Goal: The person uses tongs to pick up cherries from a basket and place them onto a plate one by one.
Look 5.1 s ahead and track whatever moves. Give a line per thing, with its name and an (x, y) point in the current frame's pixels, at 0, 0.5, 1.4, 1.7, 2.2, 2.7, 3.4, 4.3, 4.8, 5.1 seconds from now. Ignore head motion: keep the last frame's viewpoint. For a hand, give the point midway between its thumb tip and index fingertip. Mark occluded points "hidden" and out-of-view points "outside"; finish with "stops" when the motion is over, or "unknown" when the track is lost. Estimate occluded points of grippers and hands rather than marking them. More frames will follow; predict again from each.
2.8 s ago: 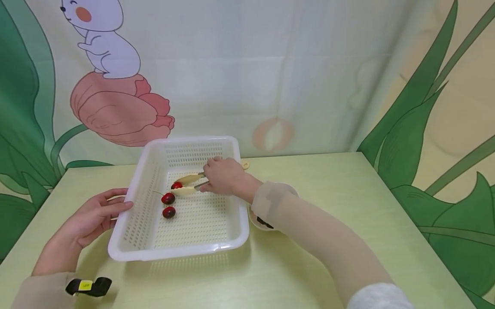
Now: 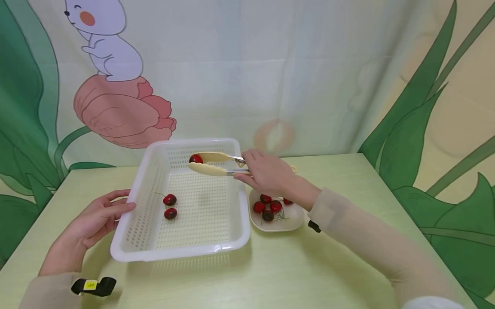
tongs with cream-yellow tips: (236, 166) (263, 168) (294, 183) (301, 186) (308, 190) (308, 191) (298, 175) (266, 168) (254, 171) (245, 172)
red cherry: (196, 160) (224, 159) (257, 174) (264, 177) (276, 187) (277, 198) stops
right hand: (238, 169) (260, 172) (286, 185) (291, 188) (299, 191) (299, 191) (289, 178) (265, 173) (254, 174) (246, 174)

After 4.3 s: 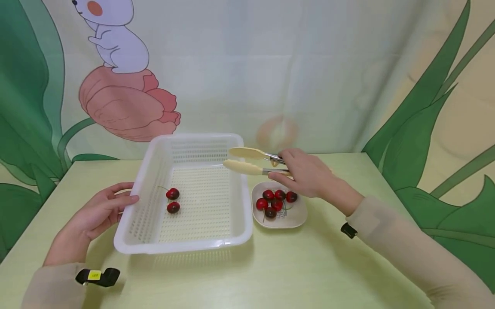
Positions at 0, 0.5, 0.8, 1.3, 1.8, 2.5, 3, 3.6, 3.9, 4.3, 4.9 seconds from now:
tongs with cream-yellow tips: (270, 165) (258, 167) (249, 168) (236, 173) (222, 173) (210, 189) (207, 193) (203, 197) stops
right hand: (268, 170) (257, 170) (250, 170) (238, 174) (226, 175) (214, 188) (211, 192) (207, 195) stops

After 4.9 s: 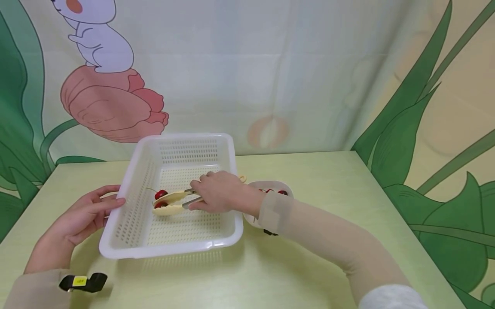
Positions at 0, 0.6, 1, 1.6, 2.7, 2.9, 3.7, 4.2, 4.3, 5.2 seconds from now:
tongs with cream-yellow tips: (193, 197) (195, 189) (200, 182) (214, 174) (262, 164) (273, 163) (293, 181) (294, 189) (294, 191) (298, 196)
red cherry: (161, 206) (159, 197) (163, 185) (178, 176) (225, 157) (237, 155) (260, 172) (260, 186) (260, 187) (263, 197)
right hand: (197, 195) (200, 188) (207, 183) (220, 177) (261, 170) (269, 170) (287, 183) (287, 190) (286, 191) (289, 196)

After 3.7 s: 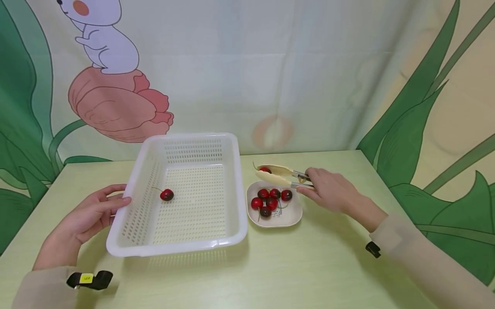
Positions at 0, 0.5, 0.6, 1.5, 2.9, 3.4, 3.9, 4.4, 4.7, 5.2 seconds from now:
tongs with cream-yellow tips: (298, 180) (298, 188) (298, 190) (303, 195) (300, 181) (292, 167) (280, 163) (263, 162) (252, 163) (229, 159)
red cherry: (265, 172) (265, 185) (265, 187) (267, 196) (269, 201) stops
right hand: (291, 182) (291, 190) (290, 191) (294, 195) (290, 183) (285, 171) (275, 168) (262, 167) (252, 167) (232, 162)

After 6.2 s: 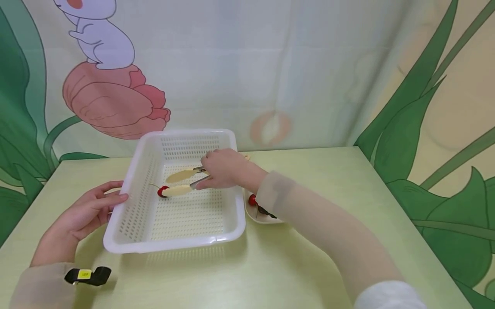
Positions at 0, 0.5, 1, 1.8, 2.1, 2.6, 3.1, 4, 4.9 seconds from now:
tongs with cream-yellow tips: (201, 175) (195, 183) (193, 185) (191, 185) (192, 181) (196, 176) (206, 170) (229, 165) (258, 166)
red cherry: (163, 191) (163, 191) (164, 192) (162, 190) (162, 186) (164, 181) (173, 173) (194, 163) (224, 159)
right hand: (204, 177) (198, 184) (196, 187) (196, 186) (197, 183) (201, 178) (212, 174) (231, 170) (259, 172)

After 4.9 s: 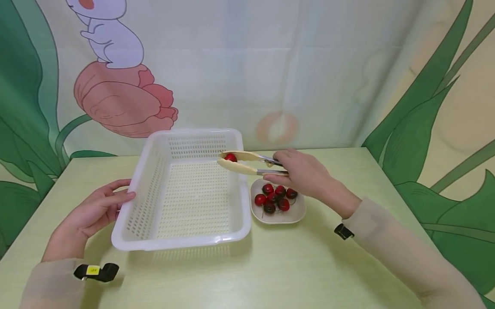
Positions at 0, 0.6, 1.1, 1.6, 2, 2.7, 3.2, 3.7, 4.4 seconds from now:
tongs with cream-yellow tips: (265, 166) (292, 171) (306, 185) (311, 195) (311, 203) (312, 204) (312, 202) (317, 186) (331, 178)
red cherry: (230, 159) (259, 161) (273, 175) (277, 192) (277, 202) (279, 207) (279, 215) stops
right hand: (265, 172) (286, 177) (298, 188) (302, 197) (302, 202) (303, 203) (302, 201) (306, 186) (317, 178)

